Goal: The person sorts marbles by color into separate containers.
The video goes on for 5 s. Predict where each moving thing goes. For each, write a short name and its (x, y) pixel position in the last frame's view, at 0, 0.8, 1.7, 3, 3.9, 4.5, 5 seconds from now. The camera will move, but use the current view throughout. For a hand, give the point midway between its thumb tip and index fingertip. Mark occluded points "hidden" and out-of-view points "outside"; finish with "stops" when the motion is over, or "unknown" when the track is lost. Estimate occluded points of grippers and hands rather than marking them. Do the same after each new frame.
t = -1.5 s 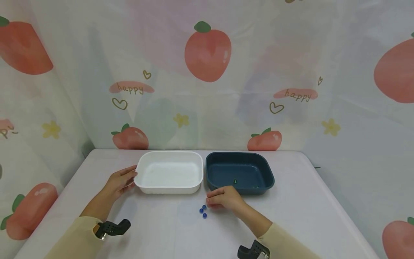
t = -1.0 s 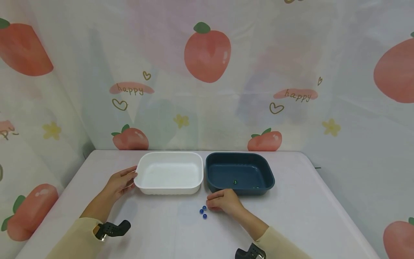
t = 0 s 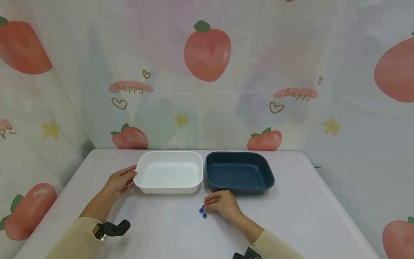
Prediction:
blue marble: (204, 206) (204, 207) (205, 205) (202, 193) (195, 180) (194, 180) (166, 180)
right hand: (212, 204) (211, 205) (213, 203) (210, 190) (203, 178) stops

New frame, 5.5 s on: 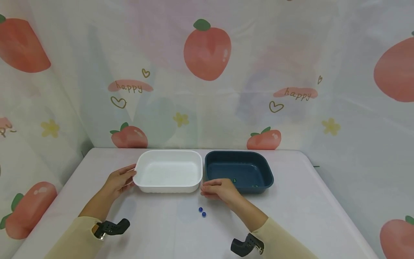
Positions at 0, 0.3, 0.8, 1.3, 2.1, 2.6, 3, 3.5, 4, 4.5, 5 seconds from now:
blue marble: (204, 214) (204, 214) (204, 214) (204, 214) (203, 214) (203, 215) (204, 214) (205, 212) (206, 209) (204, 202) (198, 189)
right hand: (210, 185) (214, 192) (215, 204) (213, 208) (211, 211) (211, 212) (211, 211) (212, 210) (214, 207) (212, 198) (206, 186)

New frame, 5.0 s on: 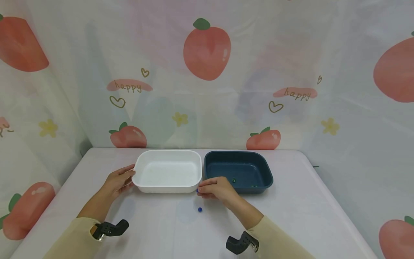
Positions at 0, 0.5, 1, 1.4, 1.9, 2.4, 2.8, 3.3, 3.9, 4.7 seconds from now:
blue marble: (198, 190) (195, 181) (195, 176) (157, 177) (157, 177) (157, 177) (157, 177) (157, 177) (157, 177) hidden
right hand: (206, 186) (204, 178) (203, 174) (203, 175) (204, 178) (208, 186) (211, 194) (211, 201) (209, 204) (208, 206)

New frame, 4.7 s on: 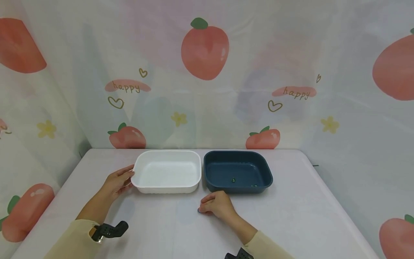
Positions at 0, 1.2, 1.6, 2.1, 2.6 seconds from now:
blue marble: (199, 210) (199, 209) (198, 205) (194, 196) (191, 183)
right hand: (207, 206) (207, 205) (206, 202) (202, 192) (200, 179)

